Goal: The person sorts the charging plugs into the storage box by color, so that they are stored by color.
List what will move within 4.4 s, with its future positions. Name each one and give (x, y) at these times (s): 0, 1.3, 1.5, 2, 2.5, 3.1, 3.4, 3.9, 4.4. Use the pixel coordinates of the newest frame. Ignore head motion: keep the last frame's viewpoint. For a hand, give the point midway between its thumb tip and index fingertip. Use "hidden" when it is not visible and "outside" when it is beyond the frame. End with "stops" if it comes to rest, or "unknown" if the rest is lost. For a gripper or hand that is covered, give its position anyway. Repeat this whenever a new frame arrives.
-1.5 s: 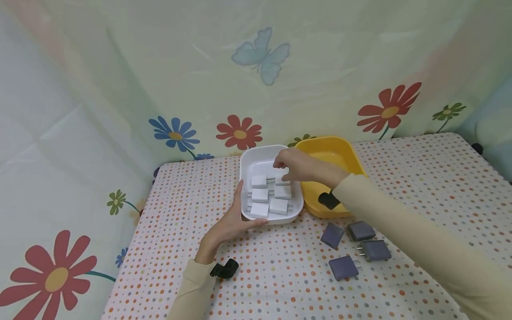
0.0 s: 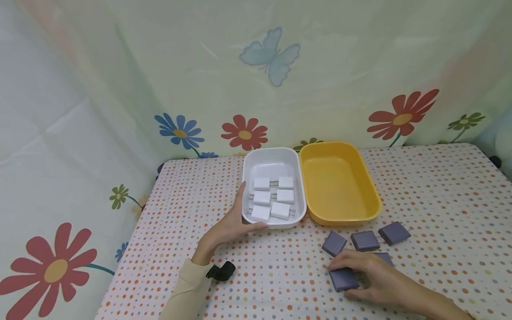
purple charging plug: (344, 279) (353, 214) (340, 198) (325, 202) stops
right hand: (345, 283) (359, 219) (347, 202) (329, 206) (327, 207) (331, 202) (351, 213) (391, 258) (387, 266)

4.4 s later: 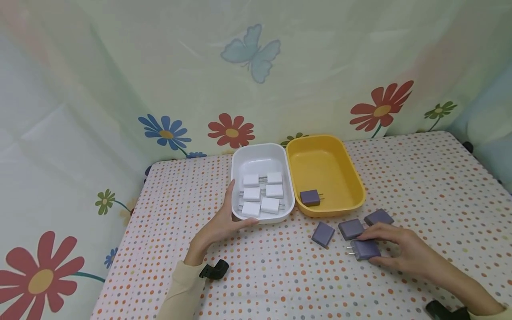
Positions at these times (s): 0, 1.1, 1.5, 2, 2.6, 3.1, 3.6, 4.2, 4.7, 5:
purple charging plug: (367, 249) (350, 190) (314, 167) (306, 175) (310, 180) stops
right hand: (373, 252) (361, 193) (323, 168) (316, 175) (319, 180) (318, 181) (318, 181) (339, 210) (332, 239) (331, 240)

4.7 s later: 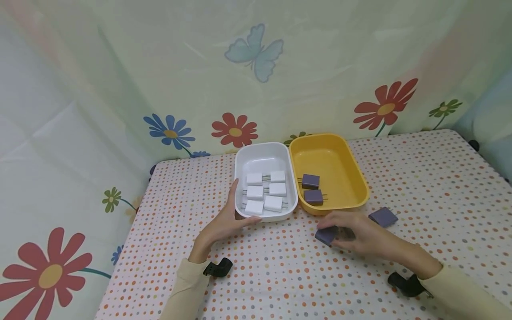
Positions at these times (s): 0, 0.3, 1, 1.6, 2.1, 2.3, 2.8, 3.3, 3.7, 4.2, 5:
purple charging plug: (326, 235) (326, 236) (327, 239) (342, 192) (338, 187) (337, 190) (335, 194) stops
right hand: (334, 237) (333, 238) (331, 244) (351, 197) (345, 191) (344, 194) (344, 197) (349, 189) (370, 205) (369, 229) (363, 229)

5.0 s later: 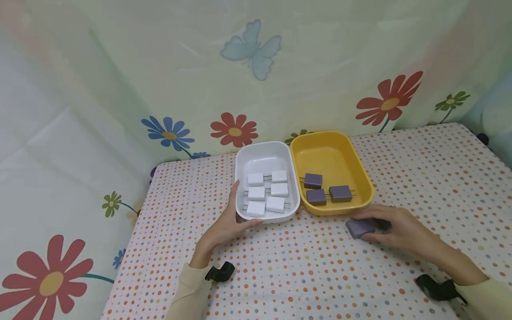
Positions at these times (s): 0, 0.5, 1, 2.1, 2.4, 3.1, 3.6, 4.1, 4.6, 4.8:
purple charging plug: (360, 227) (356, 232) (368, 213) (335, 174) (332, 178) stops
right hand: (368, 229) (362, 233) (378, 217) (343, 176) (342, 179) (354, 170) (395, 183) (400, 217) (395, 219) (395, 220)

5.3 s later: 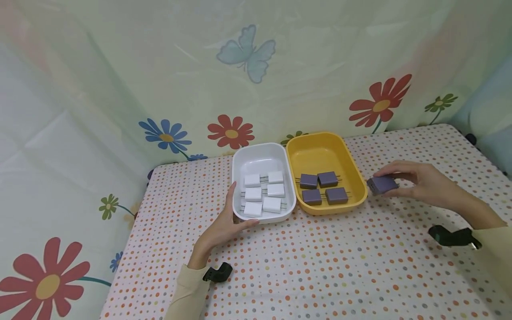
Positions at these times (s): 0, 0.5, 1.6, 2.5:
purple charging plug: (382, 184) (336, 143) (322, 164) (323, 165)
right hand: (391, 187) (346, 145) (332, 165) (332, 161)

